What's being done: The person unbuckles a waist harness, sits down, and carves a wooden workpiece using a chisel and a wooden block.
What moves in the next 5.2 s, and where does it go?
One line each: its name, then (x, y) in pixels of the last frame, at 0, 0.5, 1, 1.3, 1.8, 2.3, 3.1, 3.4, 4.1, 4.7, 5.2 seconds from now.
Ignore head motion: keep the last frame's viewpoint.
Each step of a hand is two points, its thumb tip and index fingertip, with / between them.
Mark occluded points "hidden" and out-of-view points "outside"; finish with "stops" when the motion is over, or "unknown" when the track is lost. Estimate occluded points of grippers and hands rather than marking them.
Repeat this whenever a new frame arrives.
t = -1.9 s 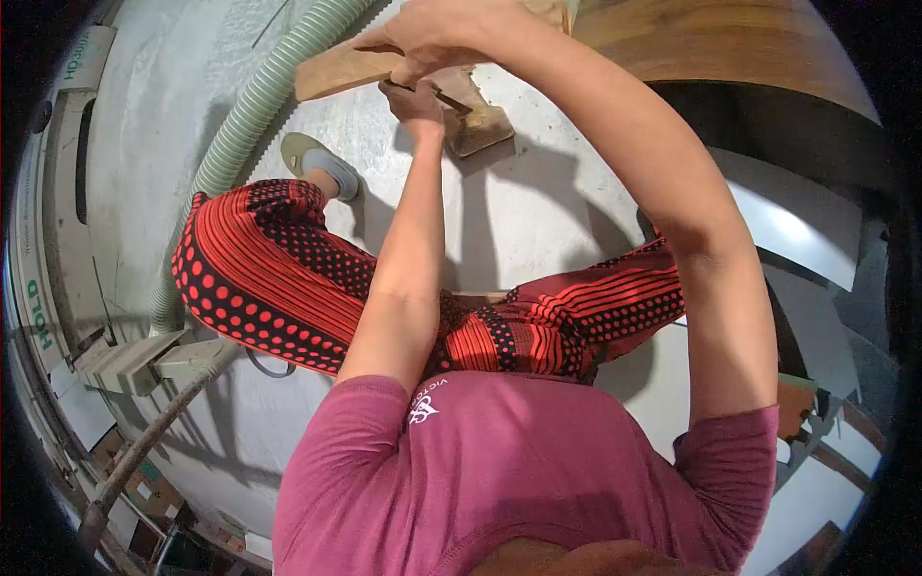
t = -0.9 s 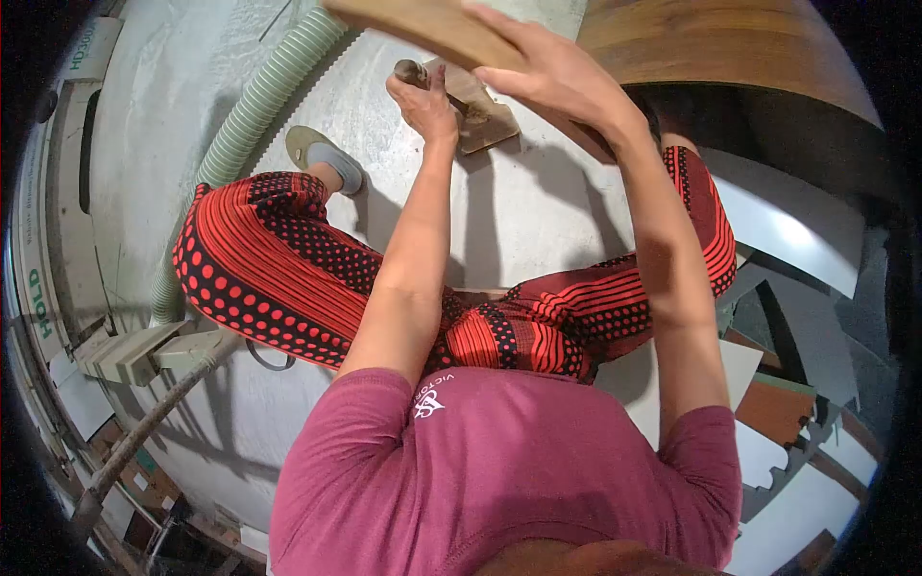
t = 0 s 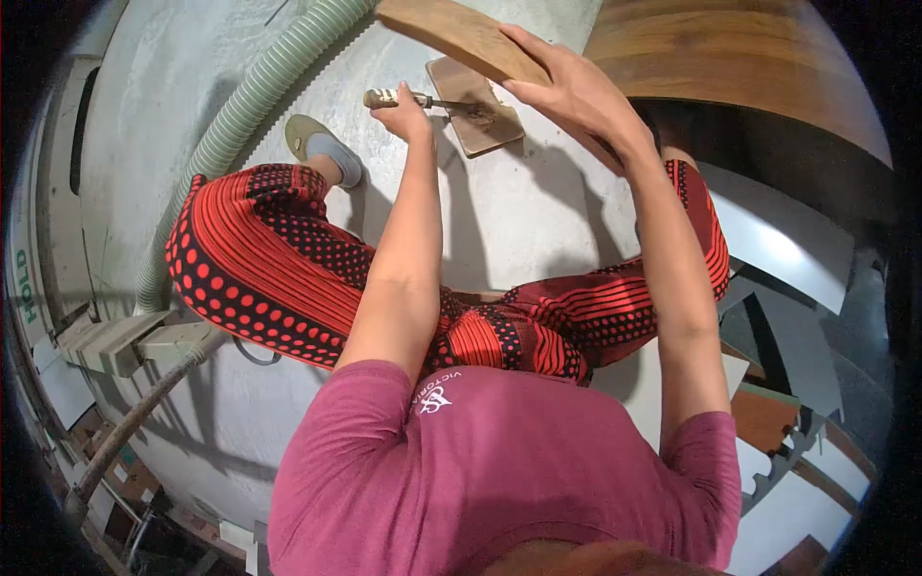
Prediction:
long wooden block: (511, 62) (425, 58) (524, 84) (573, 98) (538, 63) (466, 63) (629, 137) (633, 164) (649, 162) (595, 175) (592, 180)
wooden-handled chisel: (411, 99) (419, 99) (415, 105) (414, 84) (428, 84) (442, 93) (457, 65) (524, 61) (553, 110) (546, 119) (546, 113)
left hand: (403, 86)/(379, 98) (423, 82)/(404, 86) (412, 90)/(392, 100) (420, 70)/(394, 76) (444, 72)/(415, 77) (445, 74)/(416, 78) (459, 57)/(432, 50) (536, 79)/(520, 51) (573, 119)/(576, 97) (574, 132)/(585, 109) (562, 124)/(568, 103)
right hand: (513, 85)/(507, 27) (444, 92)/(396, 58) (530, 112)/(525, 52) (577, 131)/(589, 77) (541, 94)/(547, 28) (478, 87)/(442, 36) (629, 166)/(648, 128) (636, 190)/(655, 159) (646, 188)/(667, 161) (592, 189)/(621, 167) (589, 190)/(613, 171)

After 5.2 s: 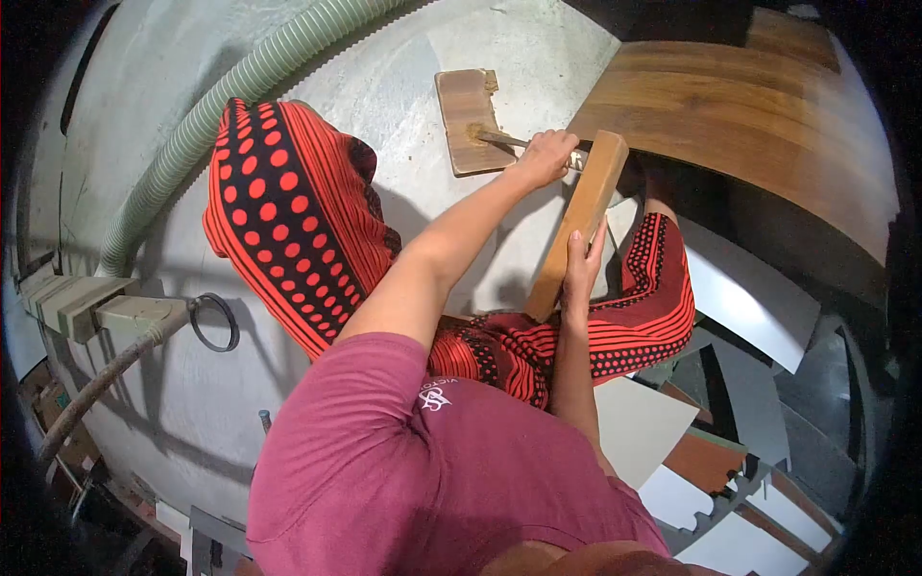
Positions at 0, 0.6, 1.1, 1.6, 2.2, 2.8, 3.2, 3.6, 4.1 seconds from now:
long wooden block: (581, 223) (598, 226) (582, 212) (587, 212) (594, 212) (586, 196) (594, 210) (590, 208) (582, 205)
wooden-handled chisel: (547, 150) (549, 142) (545, 139) (543, 136) (547, 125) (539, 124) (535, 115) (489, 81) (437, 110)
left hand: (560, 163)/(571, 144) (570, 156)/(578, 140) (566, 152)/(575, 134) (568, 147)/(575, 128) (571, 136)/(575, 115) (562, 132)/(564, 115) (552, 120)/(550, 98) (506, 87)/(480, 64) (452, 95)/(414, 95)
right hand: (577, 233)/(601, 217) (589, 241)/(620, 227) (572, 232)/(606, 212) unknown

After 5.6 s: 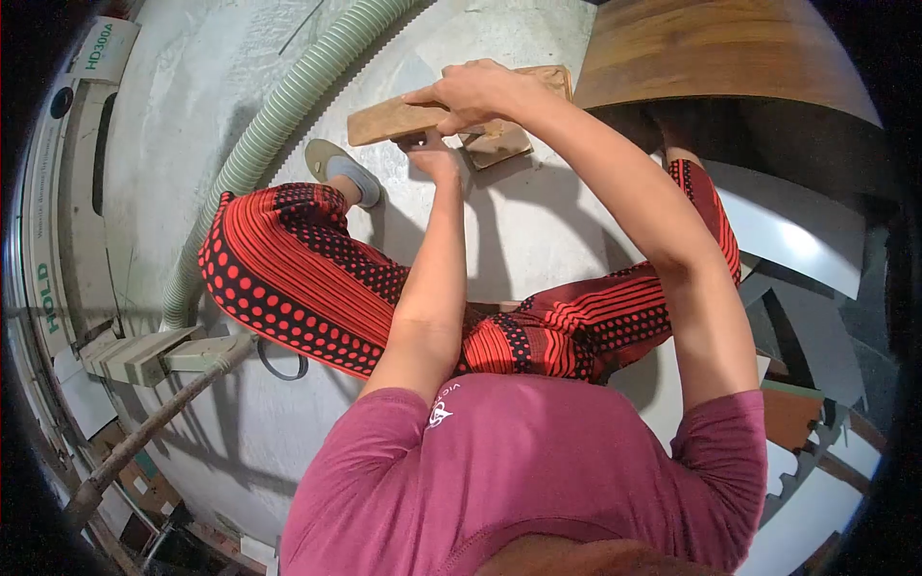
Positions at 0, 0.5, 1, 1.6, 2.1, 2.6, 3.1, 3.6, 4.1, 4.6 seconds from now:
long wooden block: (447, 104) (435, 112) (540, 84) (458, 150) (447, 165) (472, 160) (636, 176) (626, 166) (597, 165) (608, 168)
wooden-handled chisel: (419, 141) (427, 142) (431, 119) (452, 129) (470, 138) (475, 136) (545, 68) (557, 120) (547, 117) (555, 117)
left hand: (431, 119)/(397, 126) (430, 126)/(407, 132) (433, 109)/(410, 113) (439, 132)/(443, 122) (434, 143)/(442, 133) (433, 134)/(440, 126) (571, 73)/(545, 55) (579, 131)/(579, 107) (576, 125)/(576, 103) (580, 132)/(582, 108)
right hand: (446, 128)/(406, 100) (440, 132)/(400, 102) (547, 109)/(544, 55) (450, 182)/(428, 132) (452, 195)/(429, 146) (477, 187)/(470, 137) (635, 188)/(653, 163) (623, 181)/(643, 154) (595, 178)/(623, 153) (599, 189)/(626, 162)

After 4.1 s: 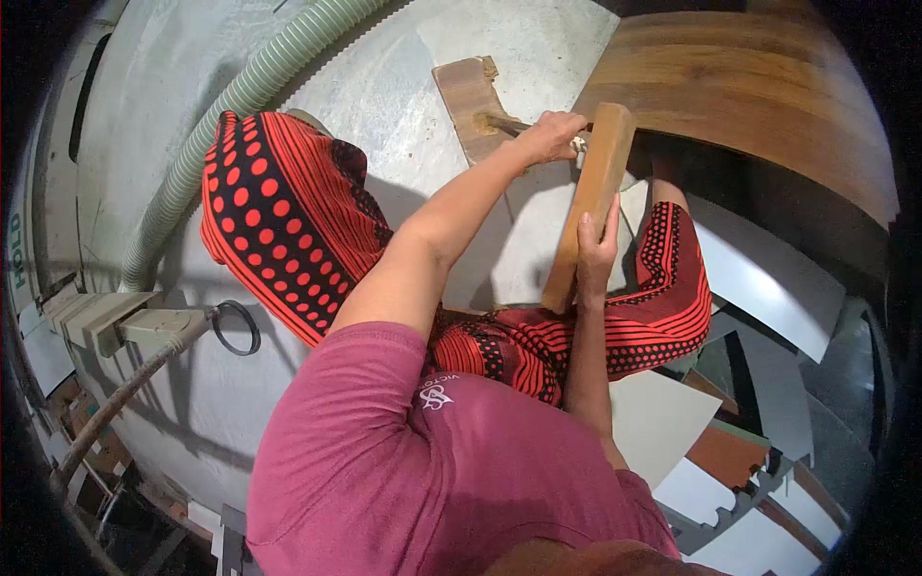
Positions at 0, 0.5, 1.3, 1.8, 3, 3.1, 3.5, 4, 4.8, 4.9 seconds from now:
long wooden block: (594, 202) (603, 206) (600, 208) (599, 204) (596, 203) (598, 203) (602, 208) (603, 207) (559, 191) (554, 189)
wooden-handled chisel: (550, 137) (559, 139) (557, 144) (550, 138) (510, 159) (519, 170) (520, 174) (510, 135) (468, 175) (471, 159)
flat notched wooden workpiece: (473, 108) (473, 108) (473, 108) (473, 108) (483, 116) (498, 131) (505, 145) (517, 159) (489, 139) (492, 138)
left hand: (578, 151)/(583, 131) (580, 159)/(588, 137) (572, 166)/(583, 143) (570, 152)/(578, 134) (507, 178)/(502, 158) (517, 189)/(514, 166) (524, 192)/(520, 174) (525, 148)/(516, 134) (465, 183)/(458, 154) (477, 174)/(466, 155)

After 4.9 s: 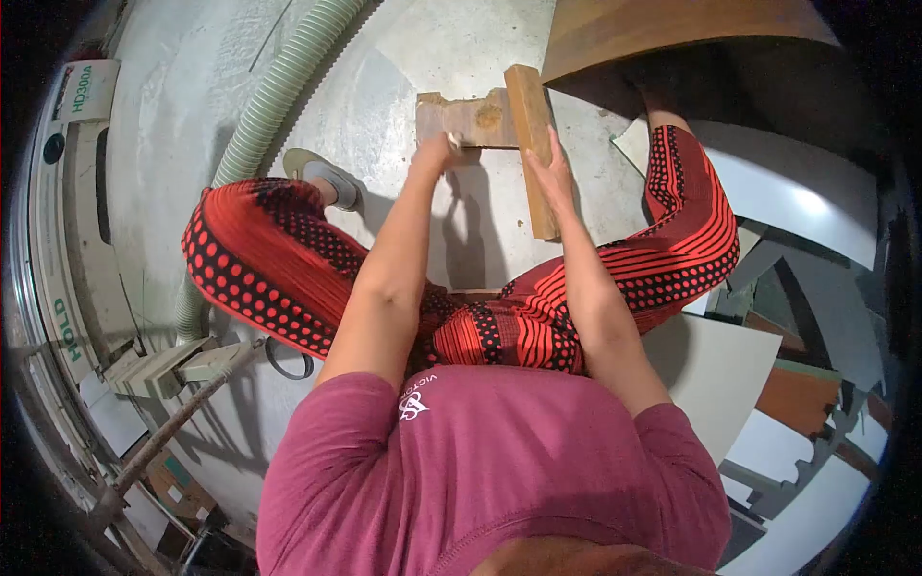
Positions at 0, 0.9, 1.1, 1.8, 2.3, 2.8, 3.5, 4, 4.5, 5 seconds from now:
long wooden block: (534, 147) (612, 145) (604, 141) (568, 150) (576, 157) (518, 121) (417, 161) (520, 153) (524, 165) (586, 184)
wooden-handled chisel: (452, 144) (544, 111) (551, 108) (539, 105) (530, 99) (444, 81) (433, 113) (448, 111) (454, 102) (457, 96)
left hand: (462, 156)/(448, 142) (570, 123)/(571, 98) (575, 120)/(575, 93) (569, 115)/(565, 91) (554, 103)/(548, 80) (467, 77)/(434, 73) (485, 134)/(450, 103) (470, 107)/(443, 104) (476, 103)/(448, 99) (476, 100)/(448, 97)
right hand: (526, 151)/(552, 123) (593, 183)/(648, 159) (589, 180)/(641, 157) (566, 171)/(613, 147) (577, 170)/(608, 145) (520, 149)/(552, 101) (433, 195)/(430, 128) (519, 164)/(547, 117) (531, 174)/(561, 130) (585, 212)/(620, 125)

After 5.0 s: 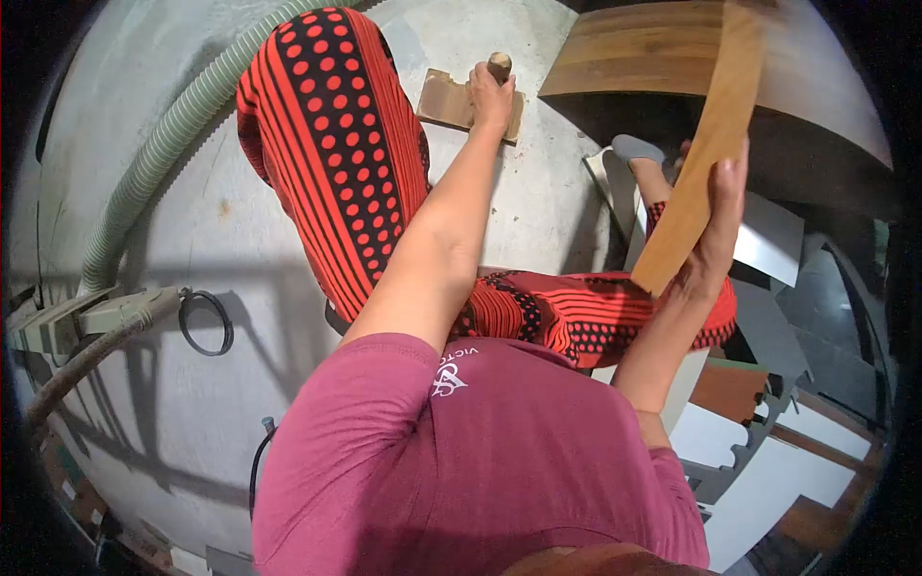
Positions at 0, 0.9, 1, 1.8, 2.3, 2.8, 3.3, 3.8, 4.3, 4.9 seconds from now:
long wooden block: (713, 144) (666, 131) (632, 127) (553, 82) (545, 103) stops
wooden-handled chisel: (498, 71) (505, 65) (502, 63) (484, 61) (465, 78) (461, 73) (455, 78) (459, 71) (465, 75) (485, 58)
left hand: (514, 80)/(489, 68) (522, 76)/(499, 62) (521, 74)/(497, 61) (502, 60)/(476, 56) (480, 73)/(461, 79) (476, 67)/(456, 76) (469, 70)/(449, 81) (471, 63)/(452, 72) (483, 71)/(462, 77) (508, 63)/(480, 57)
right hand: (720, 156)/(716, 123) (682, 119)/(681, 106) (647, 114)/(649, 102) (543, 85)/(572, 60) (544, 112)/(557, 89) (537, 243)/(532, 235) (539, 244)/(540, 243) (638, 224)/(628, 227) (604, 169)/(604, 180) (355, 195)/(357, 196)

